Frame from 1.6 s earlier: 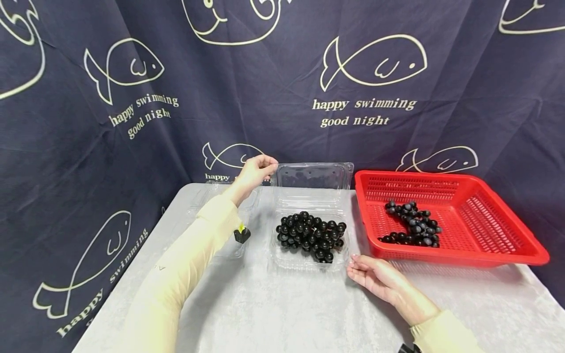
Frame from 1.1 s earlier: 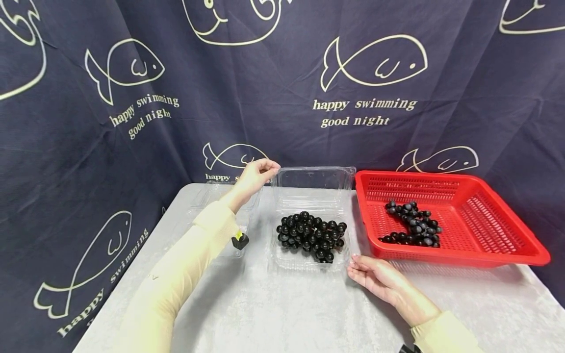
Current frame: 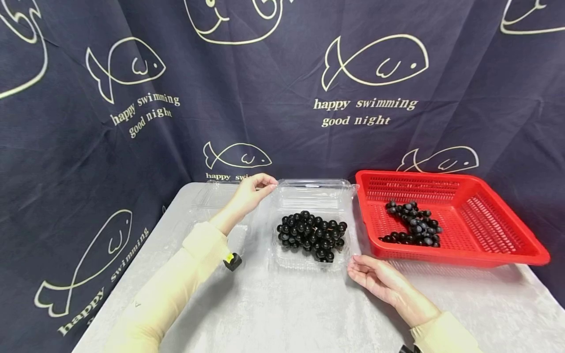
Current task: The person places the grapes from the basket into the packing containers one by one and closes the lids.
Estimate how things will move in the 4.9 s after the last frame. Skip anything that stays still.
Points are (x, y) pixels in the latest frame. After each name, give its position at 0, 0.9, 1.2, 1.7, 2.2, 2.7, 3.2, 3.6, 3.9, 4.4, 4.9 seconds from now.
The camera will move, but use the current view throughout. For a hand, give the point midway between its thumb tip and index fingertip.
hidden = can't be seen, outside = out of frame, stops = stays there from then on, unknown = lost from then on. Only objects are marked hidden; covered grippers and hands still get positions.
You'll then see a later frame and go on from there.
left hand: (281, 185) (281, 204) (280, 210) (280, 220) (280, 230) (279, 239) (278, 243) (278, 247) (277, 249) (278, 251) (278, 239)

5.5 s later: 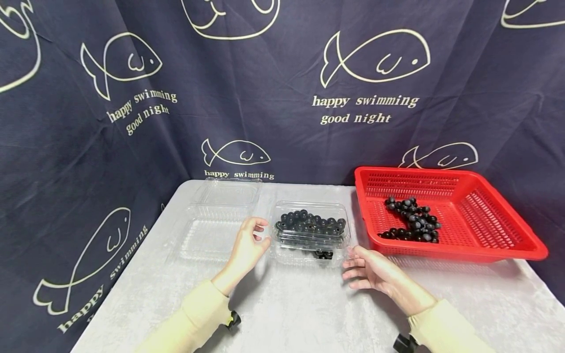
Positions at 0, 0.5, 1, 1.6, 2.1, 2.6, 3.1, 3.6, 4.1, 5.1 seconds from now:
left hand: (274, 233) (273, 241) (276, 252) (278, 256) stops
right hand: (353, 254) (354, 254) (355, 256) (352, 263) (353, 263) (353, 262) (353, 261) (354, 263) stops

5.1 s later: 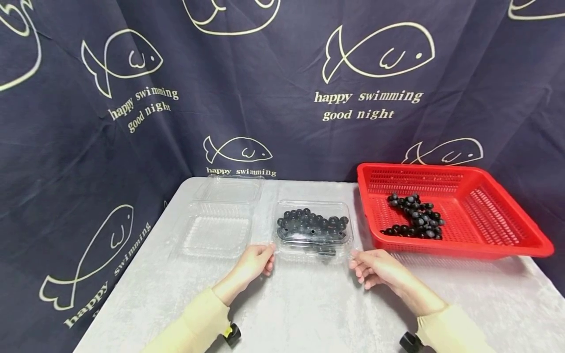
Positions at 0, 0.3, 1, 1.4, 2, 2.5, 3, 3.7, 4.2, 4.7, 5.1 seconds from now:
clear plastic clamshell container with grapes: (313, 230) (313, 230) (313, 230) (313, 231) (313, 230) (312, 230) (312, 227) (312, 220) (311, 214) (311, 211) (312, 209)
left hand: (279, 256) (280, 264) (308, 249) (316, 248) (319, 248) (318, 244) (319, 240) (319, 231) (319, 225) (320, 220) (319, 218)
right hand: (357, 264) (366, 265) (387, 242) (393, 234) (387, 240) stops

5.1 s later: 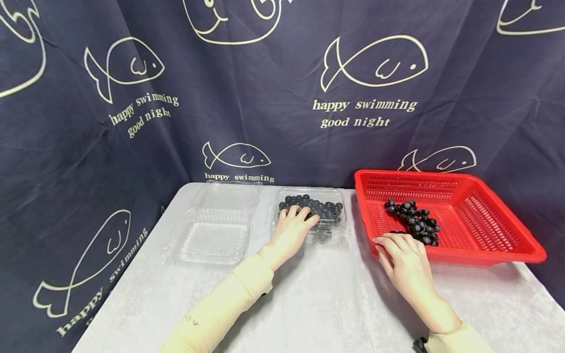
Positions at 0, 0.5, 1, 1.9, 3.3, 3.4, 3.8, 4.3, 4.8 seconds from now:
clear plastic clamshell container with grapes: (310, 214) (310, 211) (310, 206) (310, 199) (311, 194) stops
left hand: (317, 223) (317, 219) (318, 215) (319, 206) (320, 198) (319, 198) (319, 201) (318, 203) (311, 203)

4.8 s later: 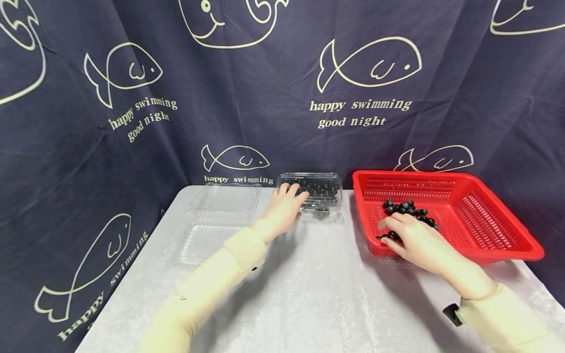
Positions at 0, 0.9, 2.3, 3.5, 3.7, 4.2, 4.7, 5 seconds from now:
left hand: (309, 204) (283, 202) (221, 217) (188, 222) (187, 223) (187, 224) (189, 228) (189, 229)
right hand: (387, 236) (411, 206) (419, 204) (413, 217) (412, 216) (413, 219) (411, 224) (411, 224)

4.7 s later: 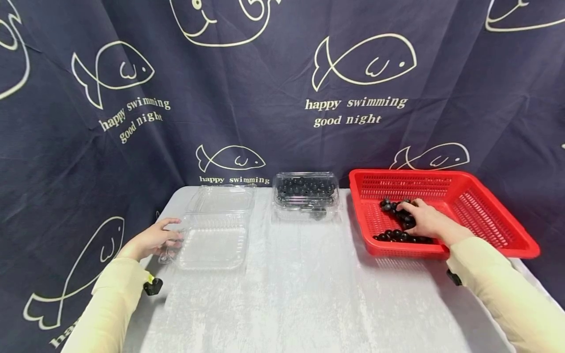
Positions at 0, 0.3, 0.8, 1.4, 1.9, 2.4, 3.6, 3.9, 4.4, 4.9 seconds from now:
empty clear plastic clamshell container: (214, 227) (216, 228) (218, 228) (219, 228) (220, 227) (222, 226) (234, 212) (244, 211) (252, 210) (265, 212)
bunch of dark grapes: (408, 216) (408, 216) (408, 215) (409, 215) (410, 214) (413, 212) (413, 203) (412, 197) (412, 190) (411, 181)
left hand: (183, 229) (184, 231) (187, 232) (187, 233) (185, 232) (186, 227) (195, 210) (202, 207) (212, 204) (224, 205)
right hand: (408, 223) (408, 223) (408, 222) (412, 223) (415, 219) (417, 217) (417, 208) (417, 201) (421, 193) (422, 184)

